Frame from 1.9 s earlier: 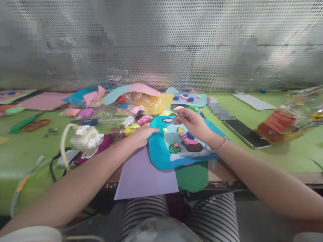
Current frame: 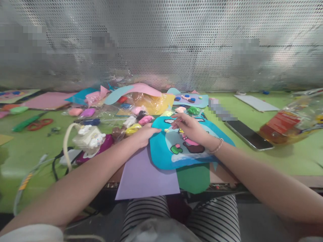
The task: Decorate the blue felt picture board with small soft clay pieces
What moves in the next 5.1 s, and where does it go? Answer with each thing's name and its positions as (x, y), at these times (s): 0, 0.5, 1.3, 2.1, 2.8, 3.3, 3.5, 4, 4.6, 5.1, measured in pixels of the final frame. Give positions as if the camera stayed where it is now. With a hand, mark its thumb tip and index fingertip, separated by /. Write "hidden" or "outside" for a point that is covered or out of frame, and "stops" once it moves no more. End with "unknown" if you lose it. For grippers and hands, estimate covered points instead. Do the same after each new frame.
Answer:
thin pink clay tool: (173, 124) (173, 123) (172, 125) (171, 128) (171, 127) (173, 125) (194, 112) hidden hidden hidden
left hand: (165, 131)/(165, 127) (165, 132)/(165, 127) (160, 133)/(168, 135) (160, 134)/(168, 136) (159, 134)/(168, 136) (162, 131)/(167, 128) (165, 132)/(165, 121) (167, 140)/(164, 121) (169, 141)/(164, 123) (169, 147)/(167, 123)
right hand: (177, 122)/(172, 119) (178, 120)/(174, 117) (176, 124)/(170, 121) (175, 126)/(168, 123) (175, 126)/(168, 122) (177, 123)/(171, 119) (203, 97)/(194, 94) (212, 98)/(216, 99) (219, 95)/(223, 96) (214, 83)/(205, 81)

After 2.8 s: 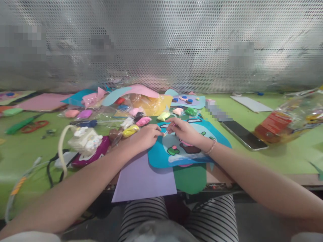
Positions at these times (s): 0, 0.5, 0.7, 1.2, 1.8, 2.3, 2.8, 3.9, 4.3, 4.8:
thin pink clay tool: (168, 128) (170, 127) (190, 114) hidden hidden hidden (172, 119) (170, 127) stops
left hand: (156, 136)/(165, 137) (159, 132)/(164, 129) (162, 134)/(162, 123) (165, 141)/(161, 122) (166, 142)/(161, 124) (166, 149)/(164, 125) (164, 142)/(165, 128) (161, 141)/(164, 132) (162, 141)/(165, 132) (161, 140)/(165, 135)
right hand: (172, 127)/(165, 123) (174, 124)/(168, 120) (198, 99)/(190, 95) (208, 99)/(212, 100) (215, 96)/(219, 97) (210, 85)/(201, 83) (175, 111)/(169, 111) (171, 127)/(169, 127) (171, 127)/(169, 128) (168, 129)/(164, 128)

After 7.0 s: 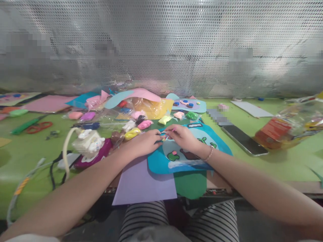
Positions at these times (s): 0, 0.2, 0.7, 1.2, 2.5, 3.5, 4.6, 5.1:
thin pink clay tool: (170, 133) (169, 133) (169, 133) (170, 131) (169, 133) (169, 132) (169, 132) (198, 111)
right hand: (168, 132)/(165, 133) (169, 131)/(166, 132) (168, 132)/(165, 134) (171, 129)/(167, 130) (171, 131)/(166, 131) (171, 130)/(167, 130) (171, 130)/(166, 130) (198, 106)/(194, 109)

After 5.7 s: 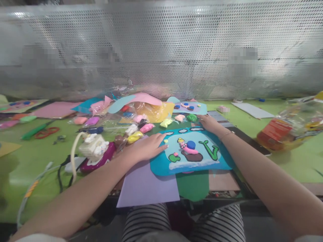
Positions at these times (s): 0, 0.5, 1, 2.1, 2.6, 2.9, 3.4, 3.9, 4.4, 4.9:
bag of dark green clay: (192, 118) (192, 118) (192, 118) (192, 118) (192, 118) (192, 118) (192, 118) (193, 114) (165, 135) (164, 135)
left hand: (167, 146)/(170, 134) (168, 147)/(168, 135) (168, 147)/(168, 135) (168, 148)/(168, 135) (167, 146)/(169, 136) (167, 147)/(168, 135) (167, 147)/(168, 136) (167, 142)/(167, 131) (170, 141)/(167, 132) (171, 140)/(167, 137)
right hand: (200, 120)/(196, 116) (199, 122)/(197, 119) (198, 122)/(197, 117) (194, 124)/(194, 119) (197, 122)/(197, 121) (197, 123)/(198, 122) (197, 122)/(198, 122) (201, 116)/(199, 116) (177, 133)/(177, 134) (176, 135)/(173, 135)

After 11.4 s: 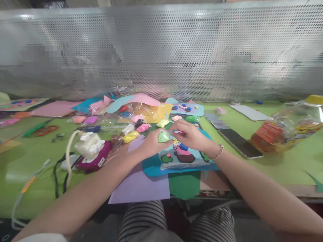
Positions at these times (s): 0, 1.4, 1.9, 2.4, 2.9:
thin pink clay tool: (178, 132) (175, 135) (172, 136) (174, 134) (173, 133)
bag of light green clay: (164, 137) (164, 139) (164, 132) stops
left hand: (172, 141)/(169, 135) (172, 143)/(169, 140) (168, 134)/(160, 143) (168, 134)/(163, 140) (165, 133)/(163, 140)
right hand: (174, 134)/(169, 134) (170, 141)/(177, 143) (169, 136)/(172, 141) (166, 138)/(173, 141) (166, 135)/(173, 140)

